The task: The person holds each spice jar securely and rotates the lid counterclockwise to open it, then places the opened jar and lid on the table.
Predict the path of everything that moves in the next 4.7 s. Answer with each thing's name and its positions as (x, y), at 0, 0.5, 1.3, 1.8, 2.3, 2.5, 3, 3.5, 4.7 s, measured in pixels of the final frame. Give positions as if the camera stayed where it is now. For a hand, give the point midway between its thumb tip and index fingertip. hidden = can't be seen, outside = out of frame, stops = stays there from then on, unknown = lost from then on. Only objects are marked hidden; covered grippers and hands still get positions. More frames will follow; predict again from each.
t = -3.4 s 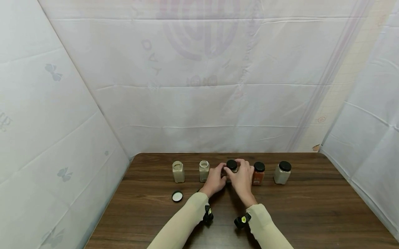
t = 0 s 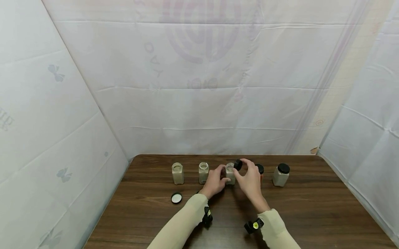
black jar lid with white liner: (238, 165) (239, 167) (241, 171) (241, 173) (239, 177) (239, 178) (237, 180) (234, 187) (228, 200)
right hand: (233, 165) (232, 167) (235, 171) (236, 174) (235, 178) (235, 179) (233, 182) (230, 188) (224, 201)

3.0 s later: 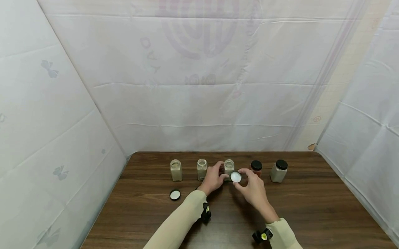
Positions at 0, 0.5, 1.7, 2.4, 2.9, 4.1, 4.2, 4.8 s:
black jar lid with white liner: (236, 177) (233, 184) (226, 197) stops
right hand: (231, 178) (229, 185) (222, 198) (221, 198) (222, 195) (230, 185) (231, 185) (236, 184)

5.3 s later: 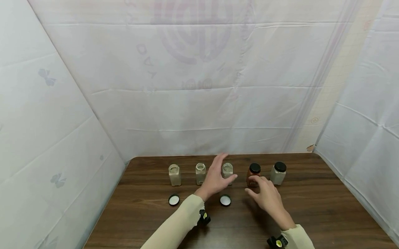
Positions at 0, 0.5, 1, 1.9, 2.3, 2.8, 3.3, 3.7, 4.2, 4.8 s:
left hand: (228, 165) (236, 164) (238, 169) (246, 174) stops
right hand: (243, 185) (260, 181) (266, 178) (266, 174) (264, 173) (262, 171) (262, 171) (260, 171) (254, 169) (249, 167)

